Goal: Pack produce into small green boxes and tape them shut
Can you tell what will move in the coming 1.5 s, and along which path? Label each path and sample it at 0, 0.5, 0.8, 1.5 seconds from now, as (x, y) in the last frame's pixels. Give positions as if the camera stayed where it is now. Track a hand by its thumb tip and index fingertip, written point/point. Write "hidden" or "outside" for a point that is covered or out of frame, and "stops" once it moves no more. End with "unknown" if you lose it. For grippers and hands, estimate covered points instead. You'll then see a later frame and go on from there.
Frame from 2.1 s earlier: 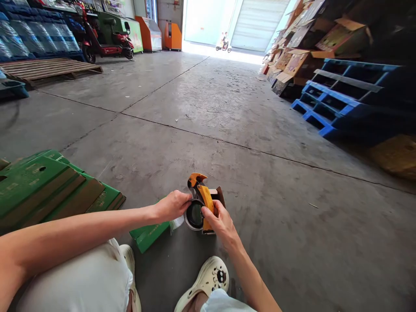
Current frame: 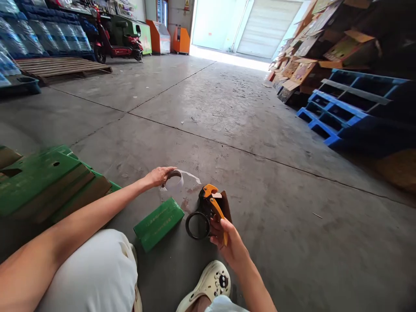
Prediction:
orange and black tape dispenser: (208, 211) (198, 206) (200, 207) (166, 209)
empty cardboard tape core: (173, 179) (171, 180) (171, 177) (171, 169)
right hand: (220, 217)/(215, 215) (208, 210)/(203, 210) (210, 211)/(206, 212) (172, 212)/(172, 212)

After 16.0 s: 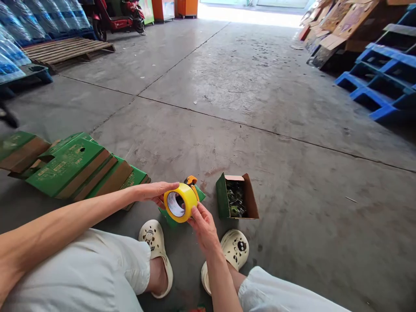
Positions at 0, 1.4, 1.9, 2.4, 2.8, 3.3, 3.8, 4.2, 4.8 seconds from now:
yellow tape roll: (181, 203) (177, 231) (178, 230) (184, 227) (183, 229) (180, 229) (183, 231) (182, 231) (185, 230)
left hand: (180, 184)/(182, 198) (183, 220)/(181, 221) (189, 219)/(181, 218) (181, 226)/(193, 220) (187, 225)/(190, 222) (187, 222)/(182, 219) (187, 222)/(187, 221) (190, 219)/(181, 220) (191, 219)/(190, 221)
right hand: (193, 206)/(189, 200) (190, 233)/(193, 212) (191, 230)/(194, 209) (195, 227)/(199, 208) (199, 231)/(203, 209) (197, 234)/(196, 208) (199, 234)/(199, 208) (198, 234)/(197, 208) (202, 234)/(201, 207)

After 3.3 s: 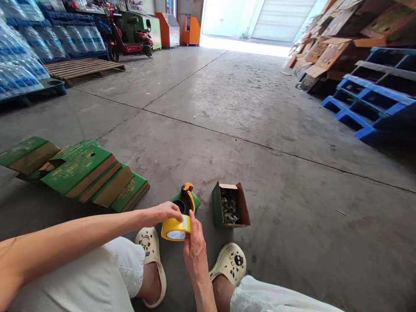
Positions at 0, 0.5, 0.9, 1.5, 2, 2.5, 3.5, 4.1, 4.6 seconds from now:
yellow tape roll: (176, 228) (179, 229) (177, 229) (181, 228) (179, 229) (178, 233) (179, 237) (178, 245) (179, 252)
left hand: (183, 221)/(178, 219) (182, 220)/(182, 220) (185, 217)/(177, 219) (186, 216)/(185, 220) (186, 217)/(180, 220) (185, 221)/(179, 223) (182, 216)/(183, 219) (178, 221)/(174, 227) (181, 222)/(176, 226)
right hand: (191, 233)/(191, 209) (193, 234)/(193, 209) (192, 234)/(192, 209) (195, 233)/(195, 208) (193, 235)/(193, 209) (192, 237)/(190, 210) (191, 234)/(188, 219) (192, 240)/(185, 224) (190, 245)/(181, 229)

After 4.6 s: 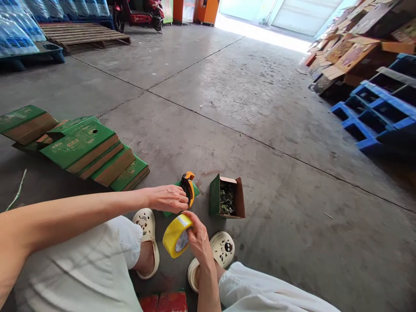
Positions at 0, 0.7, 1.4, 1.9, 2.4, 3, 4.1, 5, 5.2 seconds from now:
yellow tape roll: (178, 235) (180, 234) (180, 235) (179, 236) (179, 241) (182, 227) (180, 195) stops
left hand: (183, 208)/(178, 211) (177, 212)/(171, 217) (175, 211)/(170, 215) (176, 213)/(170, 216) (178, 220)/(175, 221) (190, 210)/(177, 214) (181, 181)/(181, 178) (182, 187)/(183, 181) (181, 188)/(181, 184)
right hand: (190, 230)/(182, 214) (191, 230)/(186, 216) (191, 230)/(185, 216) (191, 232)/(184, 217) (190, 233)/(182, 221) (193, 230)/(187, 211) (189, 190)/(188, 186) (189, 199)/(191, 199) (189, 199)/(192, 195)

